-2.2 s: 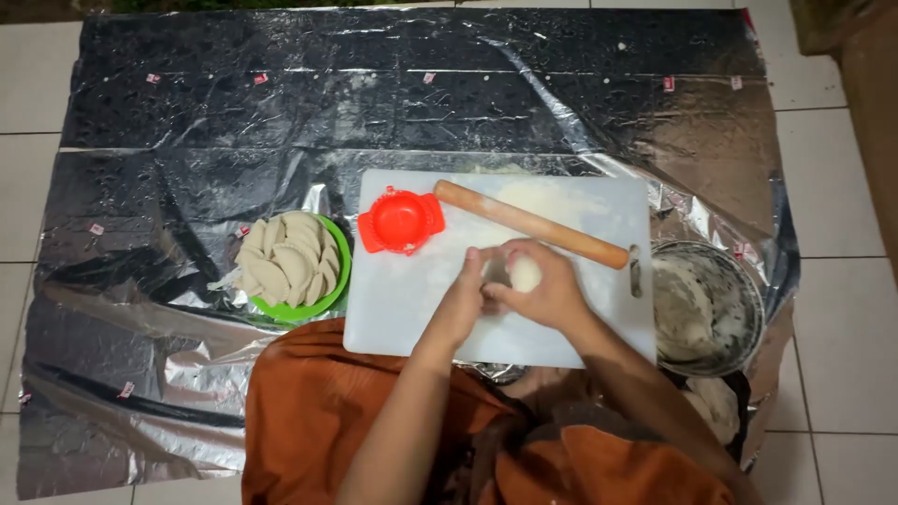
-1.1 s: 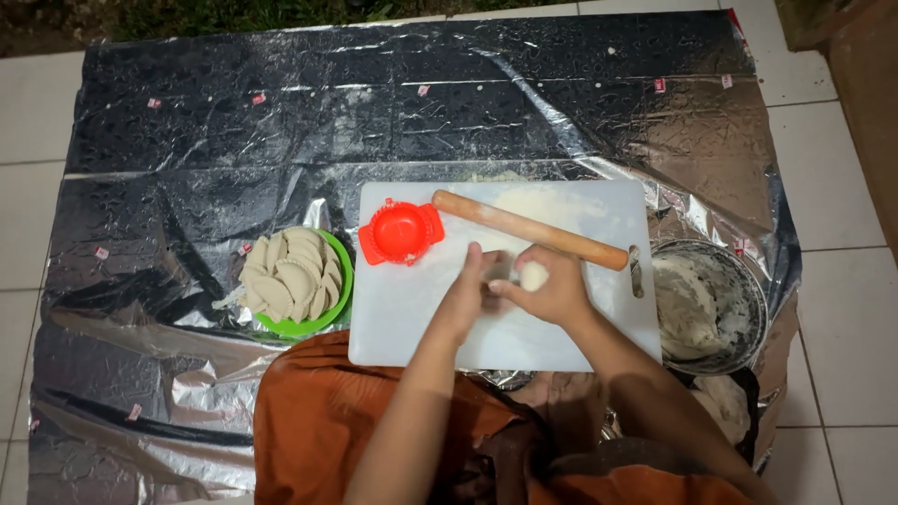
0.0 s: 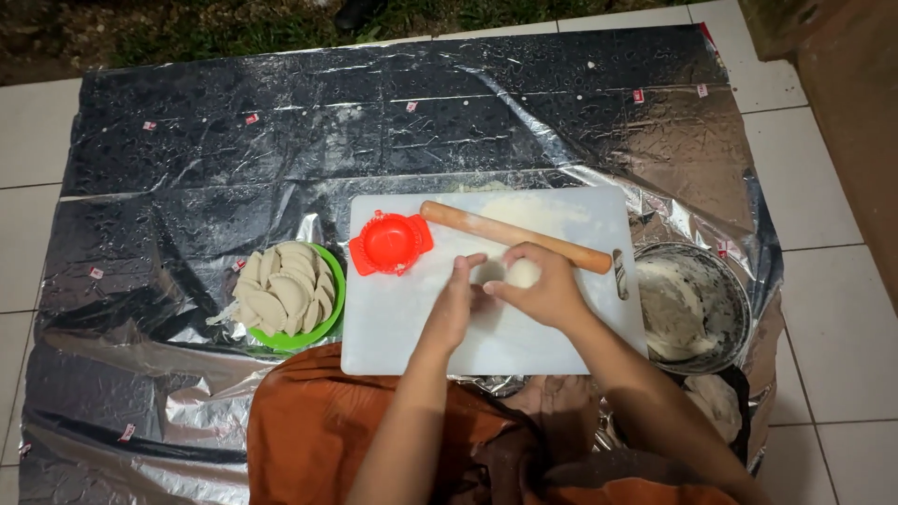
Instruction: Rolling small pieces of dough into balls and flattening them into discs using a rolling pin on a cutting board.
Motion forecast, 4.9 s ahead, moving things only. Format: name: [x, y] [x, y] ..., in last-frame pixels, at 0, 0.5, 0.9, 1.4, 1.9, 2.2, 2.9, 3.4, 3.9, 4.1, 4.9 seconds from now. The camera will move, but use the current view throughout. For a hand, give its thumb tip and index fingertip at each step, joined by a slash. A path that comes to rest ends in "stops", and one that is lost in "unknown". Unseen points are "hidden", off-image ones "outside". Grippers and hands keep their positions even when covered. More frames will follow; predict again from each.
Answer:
small piece of white dough: [522, 274] [486, 274] [490, 287] [517, 267] [489, 281] [522, 273] [484, 277] [536, 273] [474, 263] [486, 282] [511, 268]
left hand: [456, 254]/[486, 256] [477, 245]/[479, 247] [462, 237]/[488, 244] [507, 269]/[506, 248] [461, 240]/[493, 260] [452, 254]/[507, 278] [468, 235]/[490, 271] [459, 255]/[499, 261] [458, 240]/[472, 241] [479, 249]/[492, 272] [507, 266]/[505, 248]
right hand: [489, 293]/[506, 269] [519, 271]/[500, 266] [502, 283]/[482, 263] [556, 251]/[523, 233] [516, 297]/[492, 253] [488, 292]/[505, 262] [552, 274]/[508, 275] [499, 280]/[517, 265] [543, 267]/[499, 258] [524, 282]/[509, 253] [542, 261]/[508, 248]

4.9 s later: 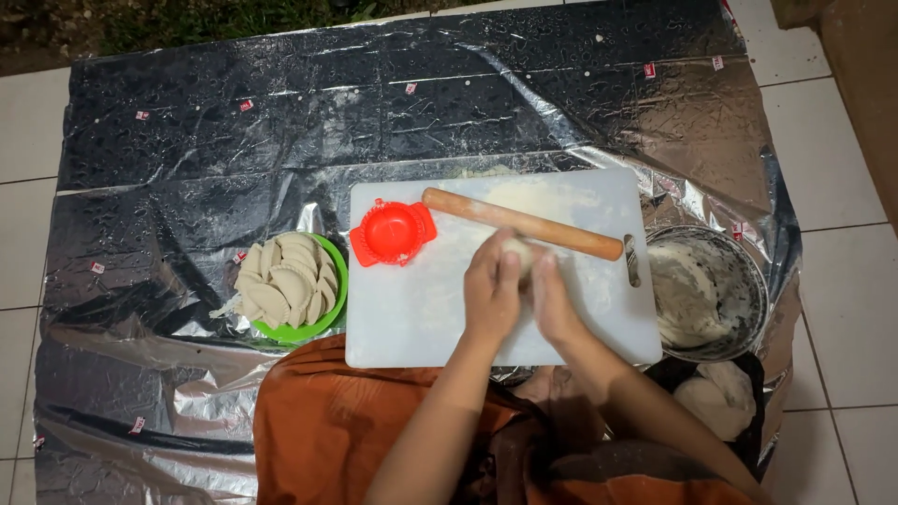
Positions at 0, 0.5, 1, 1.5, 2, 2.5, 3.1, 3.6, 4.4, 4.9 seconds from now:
small piece of white dough: [518, 257] [507, 273] [550, 278] [483, 274] [544, 286] [483, 254] [525, 289] [542, 282] [496, 269] [506, 262]
left hand: [514, 256]/[512, 236] [464, 229]/[489, 236] [502, 254]/[509, 248] [466, 237]/[477, 249] [480, 249]/[498, 252] [454, 226]/[463, 228] [453, 241]/[497, 244] [454, 246]/[469, 247] [466, 220]/[486, 231] [468, 220]/[491, 217]
right hand: [550, 249]/[515, 235] [532, 288]/[504, 246] [538, 261]/[534, 281] [534, 277]/[516, 251] [504, 299]/[531, 289] [538, 288]/[503, 245] [491, 290]/[506, 266] [507, 285]/[527, 283] [510, 268]/[496, 244] [482, 263]/[495, 241]

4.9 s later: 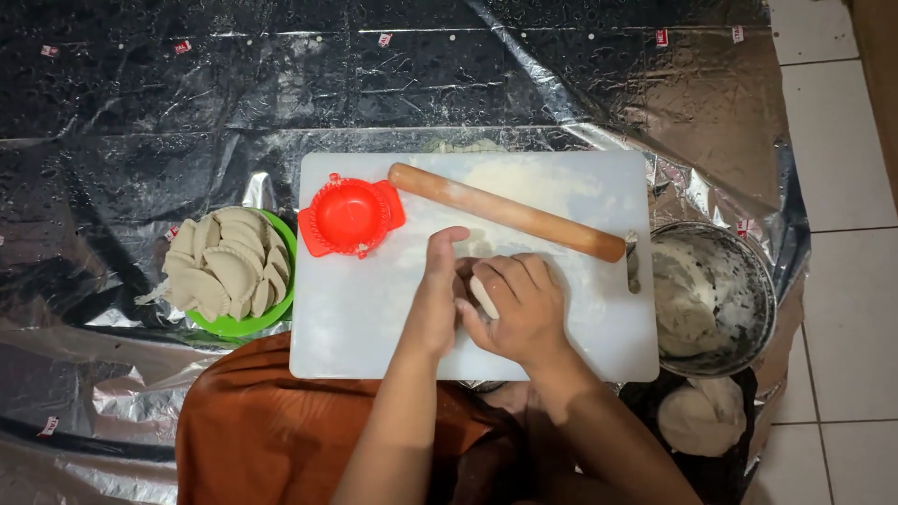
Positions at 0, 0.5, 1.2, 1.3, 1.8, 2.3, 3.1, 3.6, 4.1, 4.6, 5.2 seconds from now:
small piece of white dough: [484, 295] [490, 298] [481, 303] [489, 301] [538, 305] [468, 338] [517, 320] [476, 360] [527, 370] [506, 313] [517, 355]
left hand: [439, 241]/[469, 229] [445, 263]/[475, 258] [479, 262]/[467, 271] [470, 257]/[468, 270] [469, 296]/[485, 275] [428, 284]/[458, 299] [508, 317]/[502, 277] [438, 294]/[483, 302] [444, 297]/[493, 284] [524, 318]/[497, 270] [434, 290]/[485, 286]
right hand: [454, 295]/[473, 266] [504, 264]/[485, 286] [531, 290]/[519, 266] [524, 308]/[502, 272] [492, 297]/[522, 300] [547, 359]/[520, 305] [559, 308]/[518, 289] [543, 354]/[521, 307] [508, 369]/[513, 322] [565, 320]/[522, 270] [477, 362]/[490, 318]

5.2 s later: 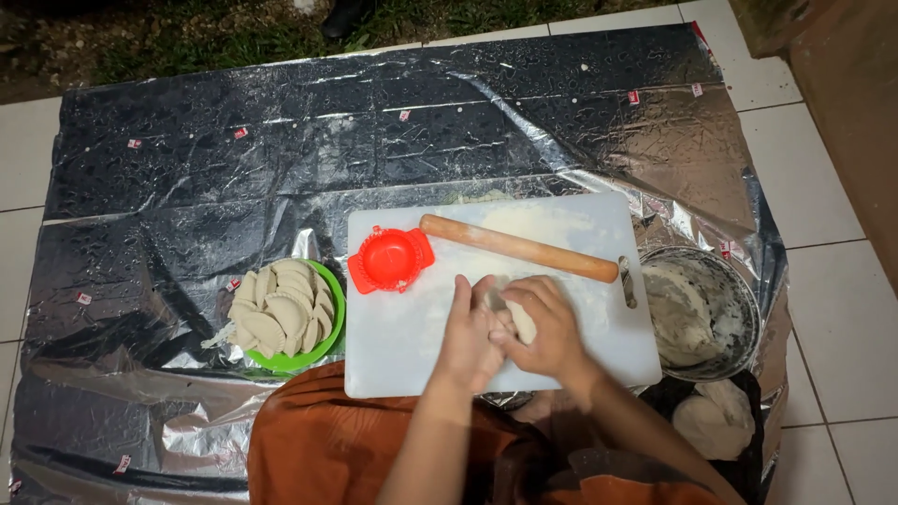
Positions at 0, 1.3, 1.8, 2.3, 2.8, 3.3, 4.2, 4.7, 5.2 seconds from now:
small piece of white dough: [521, 321] [532, 313] [476, 307] [520, 323] [498, 295] [508, 316] [474, 319] [527, 319] [480, 299]
left hand: [452, 274]/[492, 275] [467, 280]/[489, 284] [444, 271]/[466, 272] [446, 285]/[489, 286] [513, 282]/[486, 259] [476, 267]/[481, 268] [443, 273]/[468, 292] [478, 289]/[494, 281] [461, 277]/[460, 265]
right hand: [489, 330]/[498, 293] [493, 319]/[523, 278] [519, 331]/[516, 333] [485, 338]/[505, 299] [546, 311]/[511, 279] [512, 346]/[496, 289] [552, 306]/[527, 296] [492, 325]/[512, 285] [552, 317]/[486, 292]

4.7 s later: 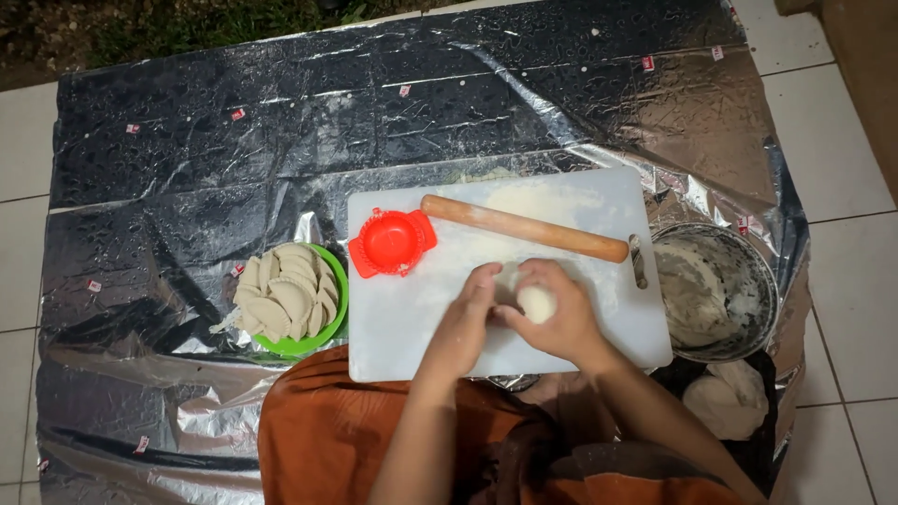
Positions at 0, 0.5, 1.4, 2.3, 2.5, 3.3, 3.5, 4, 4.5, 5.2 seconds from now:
small piece of white dough: [535, 303] [486, 283] [555, 291] [550, 304] [555, 289] [515, 318] [548, 298] [477, 298] [533, 302] [487, 295]
left hand: [482, 273]/[500, 263] [464, 261]/[464, 247] [499, 277]/[511, 268] [483, 284]/[501, 273] [508, 285]/[515, 274] [453, 267]/[495, 262] [472, 268]/[507, 270] [445, 269]/[454, 268] [452, 264]/[494, 259] [469, 261]/[470, 264]
right hand: [498, 309]/[519, 267] [560, 301]/[491, 275] [527, 285]/[531, 291] [506, 321]/[541, 264] [529, 280]/[561, 267] [488, 338]/[496, 293] [508, 308]/[544, 284] [515, 329]/[493, 294] [493, 313]/[510, 284] [542, 308]/[507, 288]

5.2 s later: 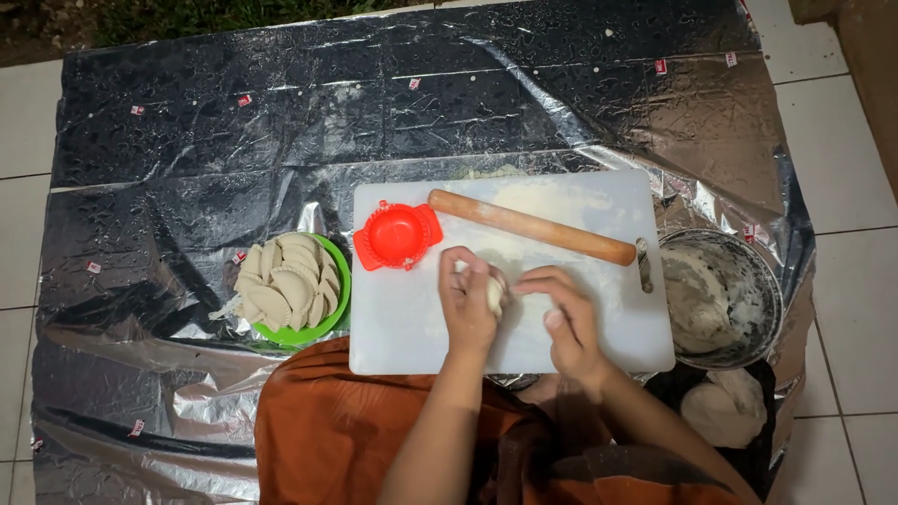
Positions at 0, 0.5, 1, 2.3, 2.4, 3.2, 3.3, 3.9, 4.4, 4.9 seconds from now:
small piece of white dough: [494, 295] [537, 293] [542, 290] [536, 282] [537, 282] [534, 295] [535, 300] [482, 289] [517, 310] [552, 298]
left hand: [478, 259]/[478, 263] [461, 262]/[501, 257] [502, 272]/[508, 251] [510, 270]/[500, 243] [513, 267]/[494, 240] [459, 268]/[499, 257] [470, 267]/[494, 262] [464, 275]/[458, 267] [485, 288]/[492, 264] [512, 297]/[503, 267]
right hand: [551, 310]/[515, 288] [514, 314]/[522, 266] [545, 266]/[548, 255] [547, 273]/[537, 251] [543, 277]/[522, 254] [495, 320]/[516, 270] [498, 330]/[518, 281] [551, 327]/[496, 301] [512, 325]/[508, 284] [531, 306]/[545, 274]

